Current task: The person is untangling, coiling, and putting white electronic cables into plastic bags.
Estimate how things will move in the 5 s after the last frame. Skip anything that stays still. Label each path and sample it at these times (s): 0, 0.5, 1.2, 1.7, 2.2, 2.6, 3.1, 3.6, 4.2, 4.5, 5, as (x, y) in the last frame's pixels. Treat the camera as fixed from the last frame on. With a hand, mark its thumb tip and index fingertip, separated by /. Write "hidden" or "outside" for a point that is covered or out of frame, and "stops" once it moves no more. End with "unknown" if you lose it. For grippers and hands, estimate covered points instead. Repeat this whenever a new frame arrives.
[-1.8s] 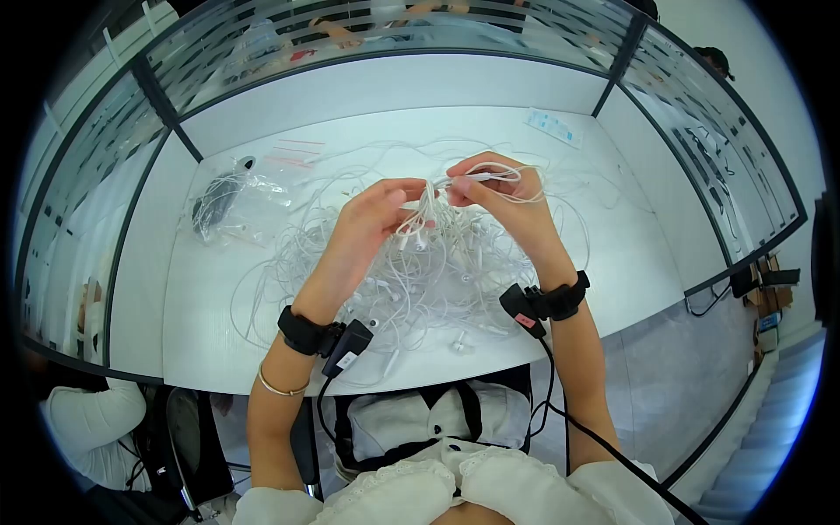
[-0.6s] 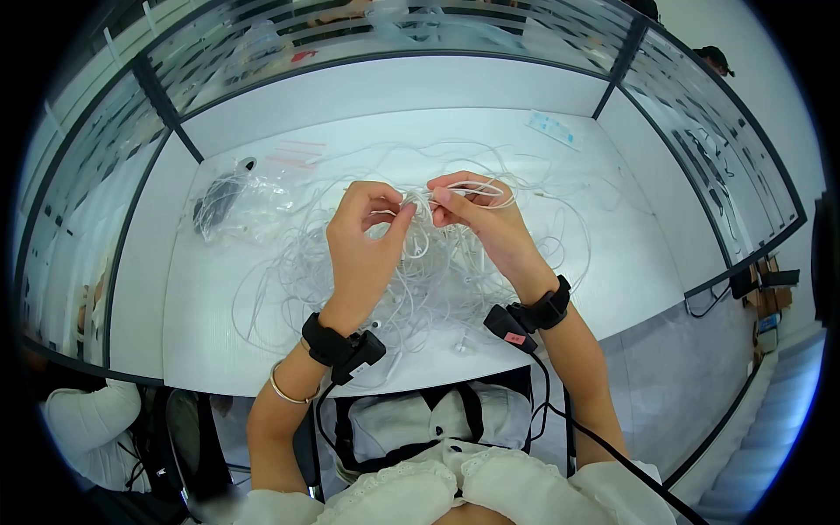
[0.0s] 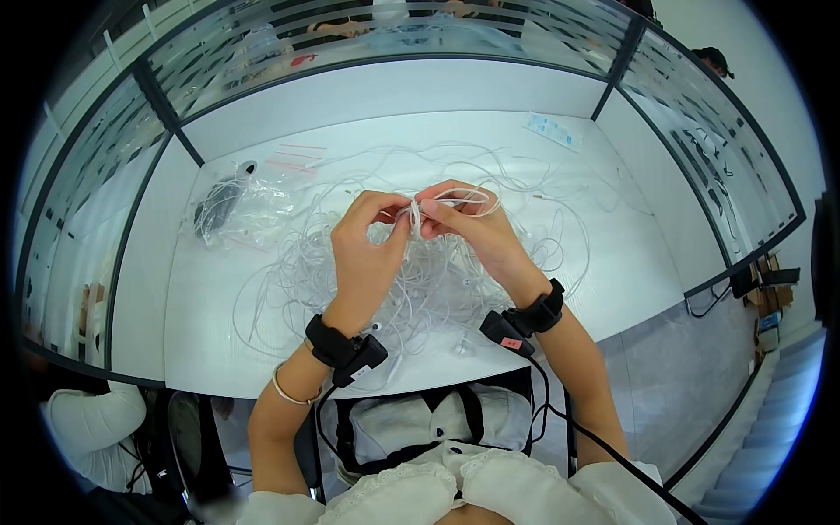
white wired earphones: (420, 210) (419, 206) (420, 214) (427, 227) (420, 219) (435, 223) (391, 229) (387, 225) (377, 215) (395, 211) (406, 225)
left hand: (405, 216)/(406, 201) (402, 213)/(400, 201) (409, 218)/(410, 206) (414, 224)/(417, 215) (393, 208)/(400, 195) (412, 224)/(408, 222) (342, 177)/(366, 200) (341, 174)/(352, 200) (353, 176)/(367, 201) (376, 191)/(397, 200) (380, 195)/(396, 222)
right hand: (431, 202)/(419, 199) (430, 199)/(430, 199) (488, 159)/(438, 182) (437, 222)/(430, 207) (447, 216)/(446, 203) (449, 219)/(446, 204) (436, 245)/(434, 231) (436, 239)/(410, 217) (418, 250)/(408, 207) (421, 233)/(410, 229) (416, 239)/(413, 237)

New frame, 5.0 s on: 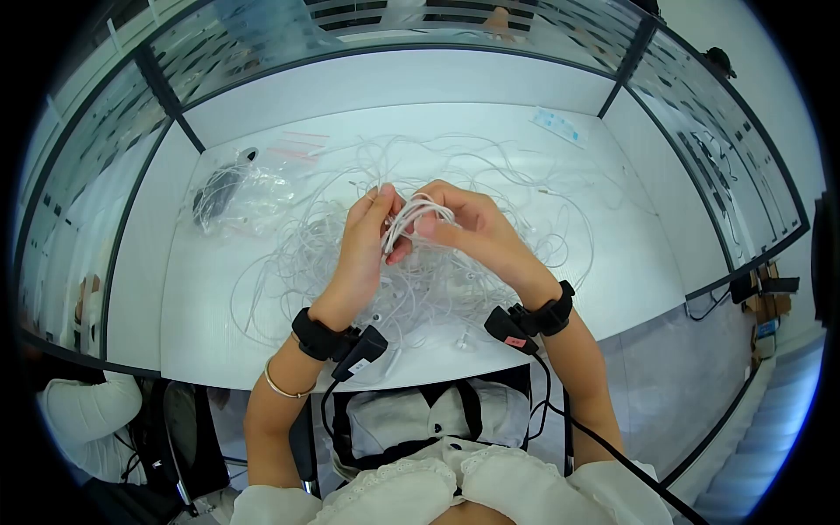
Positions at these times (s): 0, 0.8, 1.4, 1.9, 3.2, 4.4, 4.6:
white wired earphones: (411, 215) (408, 207) (339, 73) (416, 93) (289, 142) (296, 140) (299, 145)
left hand: (384, 184)/(400, 212) (349, 166)/(363, 193) outside outside/(452, 11) (197, 65)/(209, 82) (187, 76)/(196, 94) (198, 71)/(209, 89)
right hand: (422, 230)/(418, 227) (474, 172)/(466, 184) (514, 149)/(491, 123) (411, 131)/(395, 85) (371, 179)/(342, 190) (369, 182)/(346, 193) (369, 192)/(353, 194)

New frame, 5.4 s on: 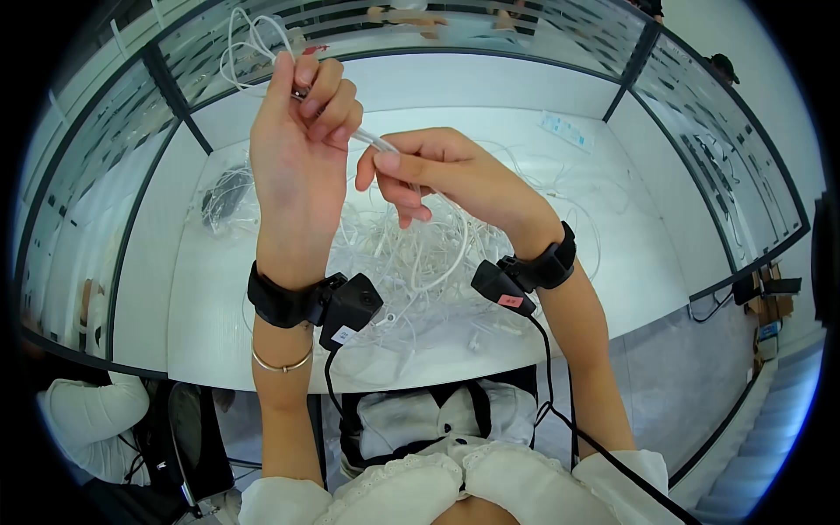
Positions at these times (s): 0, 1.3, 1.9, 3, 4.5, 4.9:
white wired earphones: (369, 139) (324, 147) (368, 122) (489, 108) (471, 102) (480, 95)
left hand: (290, 53)/(306, 87) (208, 78)/(205, 121) (235, 68)/(240, 84) (476, 139)/(474, 183) (393, 132)/(391, 154) (404, 126)/(420, 142)
right hand: (383, 144)/(368, 192) (387, 158)/(410, 204) (461, 106)/(487, 147) (554, 53)/(553, 97) (584, 66)/(581, 101) (594, 66)/(585, 98)

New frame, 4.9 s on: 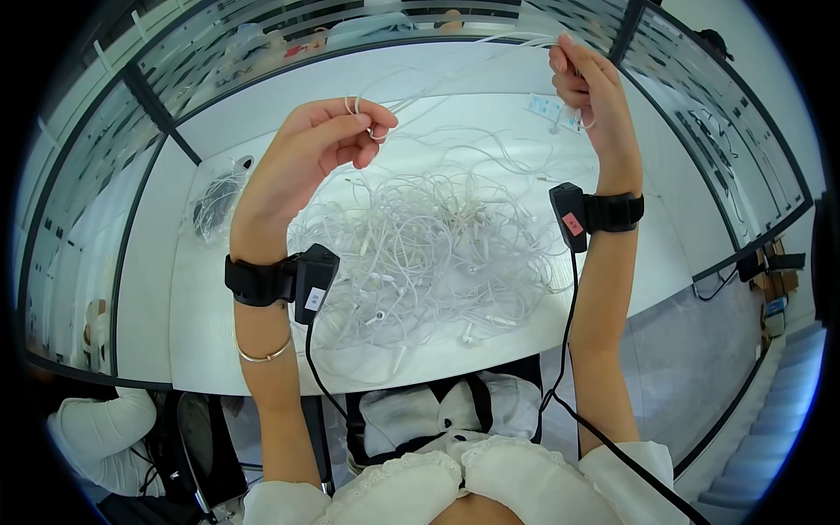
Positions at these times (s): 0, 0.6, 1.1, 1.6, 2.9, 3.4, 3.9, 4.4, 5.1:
white wired earphones: (446, 79) (418, 96) (383, 93) (402, 52) (430, 162) (428, 166) (441, 179) (438, 190) (418, 172)
left hand: (368, 119)/(387, 134) (323, 93)/(298, 117) outside outside (345, 230)/(366, 208) (412, 186)/(419, 228) (426, 200)/(422, 238) (429, 199)/(435, 248) (383, 181)/(387, 226)
right hand: (569, 37)/(562, 72) (527, 98)/(532, 131) (441, 213)/(430, 217) outside (477, 132)/(494, 182) (469, 143)/(482, 193) (470, 138)/(492, 188) (463, 145)/(464, 203) (457, 145)/(462, 197)

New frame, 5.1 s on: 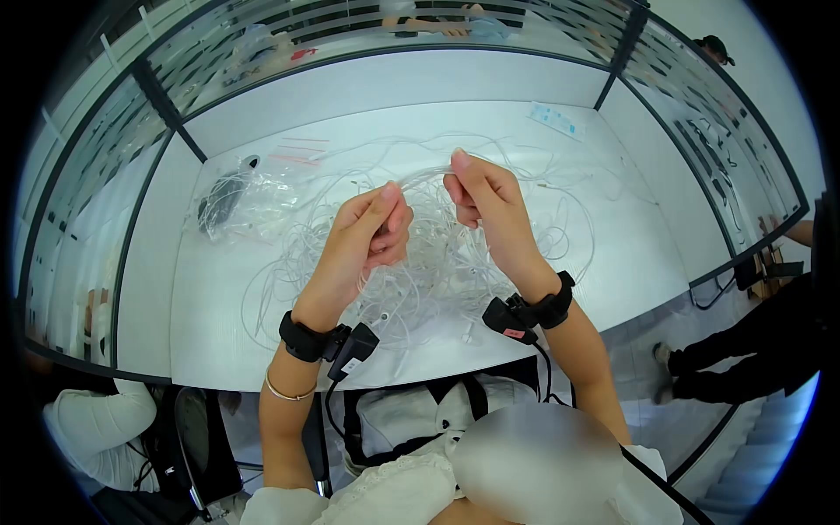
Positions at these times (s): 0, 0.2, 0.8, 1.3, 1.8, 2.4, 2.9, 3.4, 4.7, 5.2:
white wired earphones: (424, 176) (430, 174) (402, 200) (409, 182) (424, 117) (424, 161) (433, 195) (425, 190) (449, 183) (400, 218)
left hand: (391, 183)/(393, 226) (400, 190)/(403, 229) (394, 189)/(422, 199) (391, 179)/(422, 183) (418, 115)/(440, 162) (403, 162)/(419, 190) (410, 200)/(419, 213) (408, 201)/(407, 203) (404, 226)/(408, 236) (333, 207)/(333, 221)
right hand: (462, 151)/(465, 201) (476, 145)/(484, 196) (401, 221)/(407, 225) (413, 205)/(410, 182) (460, 99)/(454, 84) (456, 161)/(472, 168) (461, 194)/(478, 199) (462, 192)/(479, 193) (481, 167)/(447, 77) (516, 179)/(470, 173)

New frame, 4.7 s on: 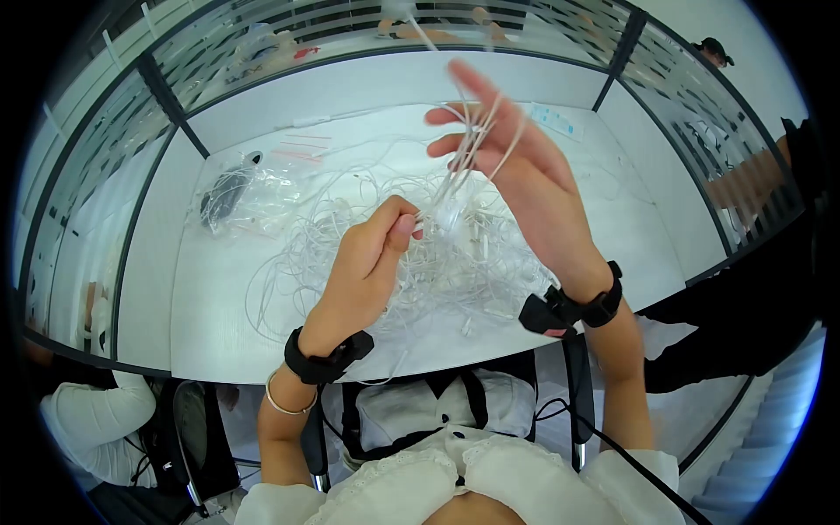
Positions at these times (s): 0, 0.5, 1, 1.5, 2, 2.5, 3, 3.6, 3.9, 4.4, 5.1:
white wired earphones: (453, 177) (405, 211) (407, 206) (403, 159) (441, 147) (409, 146) (459, 166) (442, 142) (455, 121) (426, 92) (408, 77)
left hand: (409, 218)/(412, 228) (342, 198)/(342, 212) (389, 183)/(375, 188) (385, 181)/(386, 145) (363, 133)/(387, 141) (395, 127)/(407, 138) (401, 81)/(415, 116) (369, 31)/(356, 57) (300, 17)/(332, 69) (298, 38)/(321, 73) (234, 34)/(262, 63)
right hand: (483, 162)/(453, 79) (515, 176)/(471, 171) (415, 196)/(419, 181) (426, 179)/(423, 178) (462, 142)/(445, 152) (424, 168)/(419, 173) (530, 63)/(522, 109) (536, 86)/(517, 128) (560, 32)/(524, 57) outside (485, 32)/(436, 108)

